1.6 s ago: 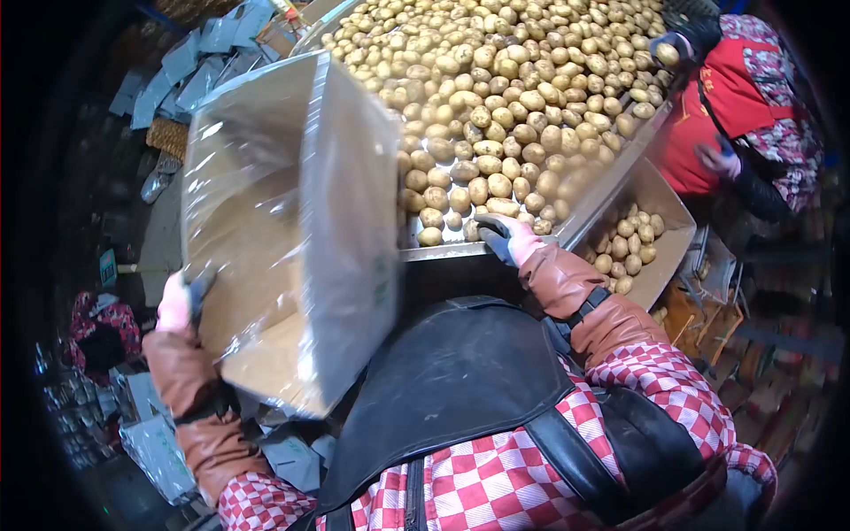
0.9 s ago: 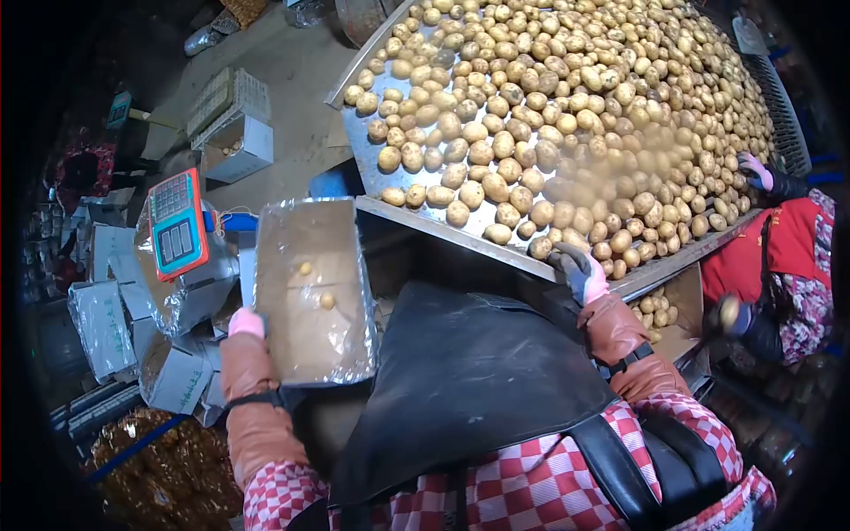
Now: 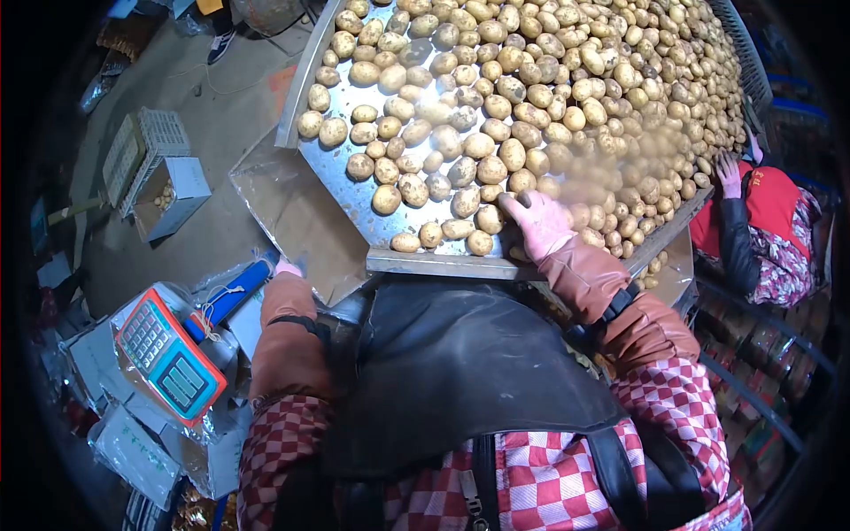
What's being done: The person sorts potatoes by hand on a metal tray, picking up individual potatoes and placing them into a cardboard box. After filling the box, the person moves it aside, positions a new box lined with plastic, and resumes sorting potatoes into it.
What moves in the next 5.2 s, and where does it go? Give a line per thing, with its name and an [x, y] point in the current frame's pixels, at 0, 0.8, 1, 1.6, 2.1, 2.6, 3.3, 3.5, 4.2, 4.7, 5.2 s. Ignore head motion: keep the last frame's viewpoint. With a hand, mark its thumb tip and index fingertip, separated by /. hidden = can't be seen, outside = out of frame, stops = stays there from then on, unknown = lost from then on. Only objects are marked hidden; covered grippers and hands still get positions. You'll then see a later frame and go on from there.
plastic-lined cardboard box: [300, 219] [280, 195] stops
oval yellow potato: hidden [578, 209] [569, 215] [547, 225] [637, 275] hidden hidden hidden hidden hidden hidden
tan potato: hidden hidden hidden [537, 192] [644, 251] hidden hidden hidden hidden hidden hidden
pale blemished potato: hidden hidden hidden hidden hidden hidden [628, 197] [647, 213] [618, 197] [619, 192] [615, 177]
left hand: [300, 254]/[281, 253] [468, 154]/[458, 137] [468, 144]/[446, 128] [466, 120]/[453, 101] [410, 54]/[414, 25] [558, 149]/[547, 158] [630, 176]/[626, 174] [639, 141]/[640, 113] [628, 218]/[630, 174] [626, 214]/[626, 170] [626, 204]/[621, 153]
right hand: [524, 228]/[509, 201] [600, 212]/[568, 186] [593, 195]/[561, 188] [555, 184]/[519, 177] [651, 255]/[640, 244] [626, 221]/[604, 208] [647, 212]/[636, 176] [666, 215]/[652, 187] [620, 182]/[610, 171] [623, 182]/[616, 173] [632, 167]/[617, 165]

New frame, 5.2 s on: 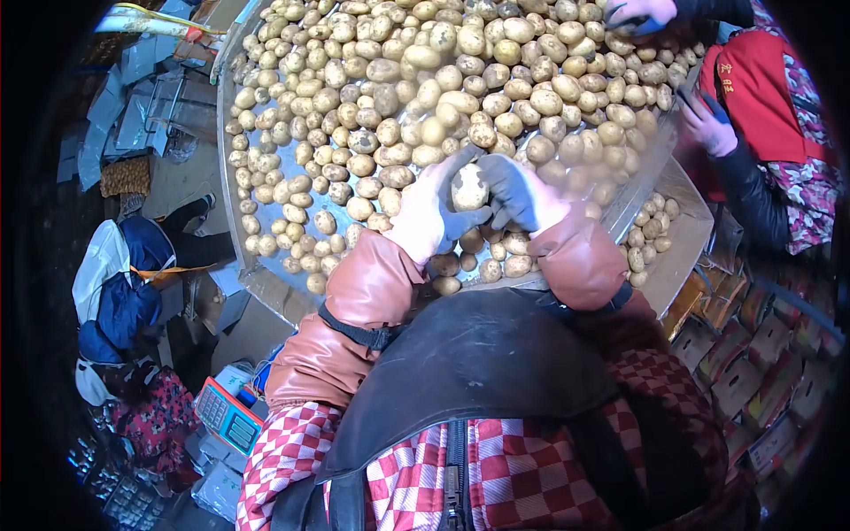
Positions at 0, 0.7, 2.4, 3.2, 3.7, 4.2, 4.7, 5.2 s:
small brown potato: hidden hidden hidden hidden hidden hidden [408, 246] [534, 269]
pale spotted potato: hidden hidden hidden hidden hidden hidden [410, 275] [536, 292]
left hand: [494, 213]/[470, 153] [453, 152]/[480, 190] [275, 287]/[274, 276] [289, 256]/[280, 242] [321, 297]/[322, 287] [291, 288]/[283, 273] [362, 240]/[349, 213] [420, 259]/[414, 228]
right hand: [485, 164]/[474, 168] [484, 185]/[469, 154] [395, 268]/[378, 248] [391, 241]/[386, 225] [366, 260]/[374, 252] [349, 258]/[354, 243] [436, 232]/[396, 230] [555, 277]/[541, 258]

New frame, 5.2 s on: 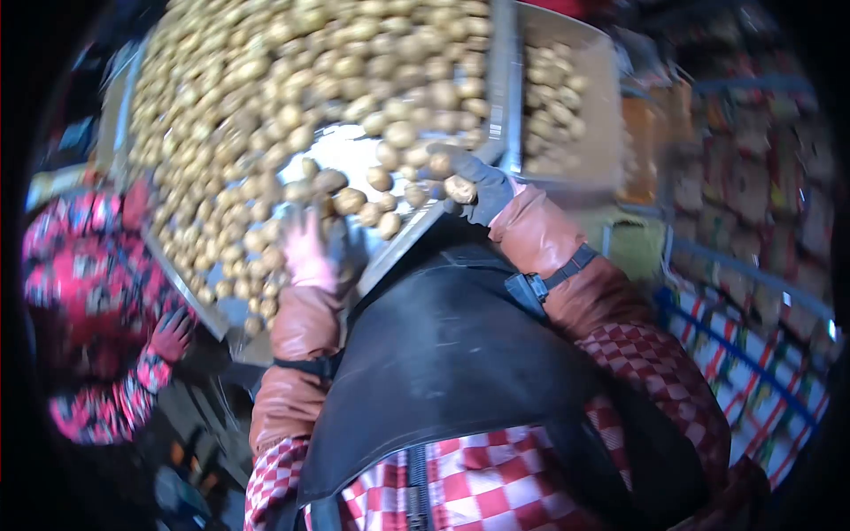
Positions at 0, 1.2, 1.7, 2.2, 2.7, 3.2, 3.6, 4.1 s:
yellow potato: hidden hidden hidden [418, 157] [418, 157] [505, 102] hidden hidden
oblong spotted potato: hidden hidden hidden hidden hidden [445, 162] [440, 157] [458, 134]
left hand: [341, 231]/[316, 202] [290, 297]/[262, 280] [307, 298]/[276, 277] [308, 294]/[278, 273] [307, 295]/[277, 274] [308, 295]/[280, 274] [309, 296]/[279, 274] [353, 262]/[343, 221]
right hand: [465, 158]/[443, 152] [360, 240]/[368, 217] [386, 171]/[371, 160] [488, 96]/[499, 82] [480, 111]/[485, 76] [487, 112]/[487, 101] [440, 158]/[441, 134] [478, 116]/[455, 105]

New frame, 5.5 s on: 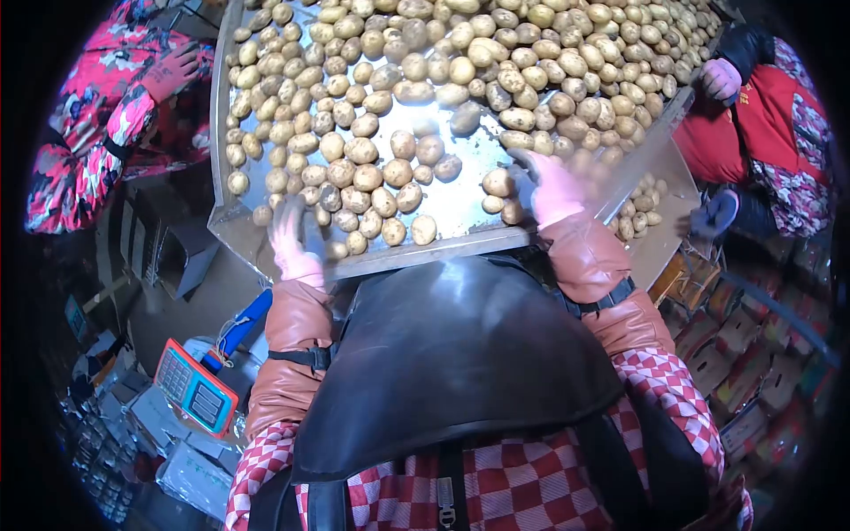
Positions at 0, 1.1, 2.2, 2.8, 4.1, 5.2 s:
pair of small potatoes: hidden hidden [479, 192] [596, 315] hidden hidden
left hand: [315, 217]/[305, 197] [309, 211]/[297, 189] [353, 170]/[347, 155] [384, 178]/[388, 136] [434, 215]/[444, 178] [420, 104]/[422, 75]
right hand: [522, 170]/[523, 152] [482, 225]/[482, 210] [475, 204]/[477, 174] [595, 306]/[594, 298] [600, 197]/[597, 182] [544, 161]/[516, 136]

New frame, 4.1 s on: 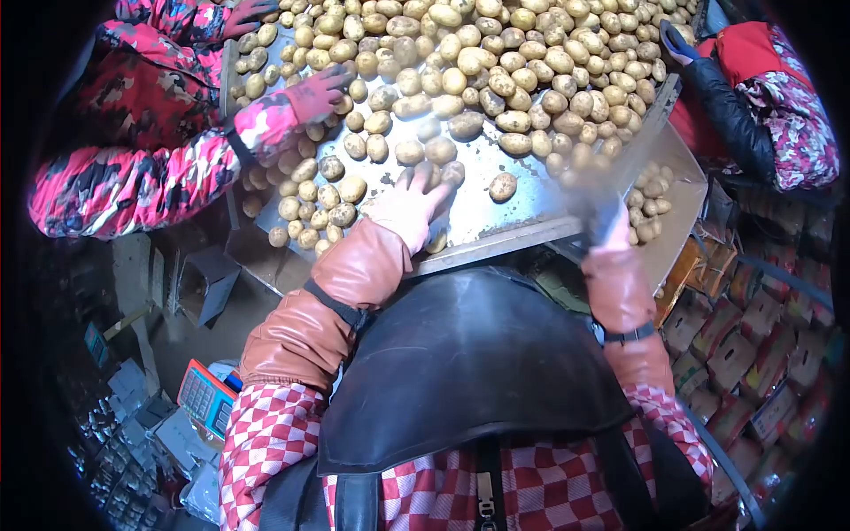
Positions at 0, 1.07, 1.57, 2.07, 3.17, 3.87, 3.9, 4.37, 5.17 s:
rough brown potato: hidden [512, 154] [562, 195] [575, 201] [579, 179] [663, 201] [661, 197] [671, 178] hidden
long pale potato: hidden hidden [492, 143] [552, 180] [537, 155] [549, 156] [552, 159] [556, 157] [579, 168]
left hand: [443, 217]/[449, 182] [420, 116]/[419, 89] [483, 125]/[505, 132] [399, 150]/[375, 124] [524, 155]/[538, 141] [545, 180]/[556, 152] [547, 176]/[559, 154] [550, 166]/[555, 149] [581, 167]/[576, 175]
right hand: [601, 185]/[598, 173] [539, 151]/[511, 133] [580, 163]/[555, 168] [589, 174]/[566, 155] [571, 193]/[579, 147] [691, 199]/[666, 176] [691, 198]/[666, 174] [661, 188]/[683, 156] [609, 174]/[591, 156]

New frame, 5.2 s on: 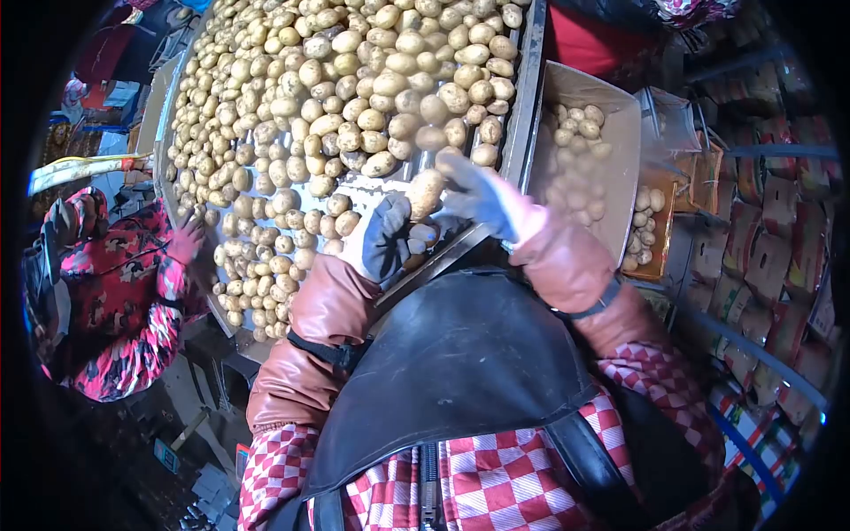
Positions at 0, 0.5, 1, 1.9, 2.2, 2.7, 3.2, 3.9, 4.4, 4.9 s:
long pale potato: [425, 194] [483, 170] hidden hidden hidden hidden hidden hidden hidden hidden
left hand: [412, 198]/[427, 201] [357, 237]/[369, 233] [265, 287]/[260, 281] [308, 338]/[297, 326] [284, 334]/[277, 329] [279, 309]/[272, 301] [275, 290]/[261, 275] [294, 329]/[280, 310] [290, 285]/[270, 266] [281, 283]/[274, 270]
right hand: [459, 182]/[448, 166] [504, 170]/[480, 139] [588, 193]/[578, 177] [344, 234]/[344, 220] [335, 231]/[336, 221] [319, 283]/[314, 277] [478, 192]/[488, 159] [327, 267]/[309, 247] [317, 234]/[310, 224] [326, 268]/[327, 262]

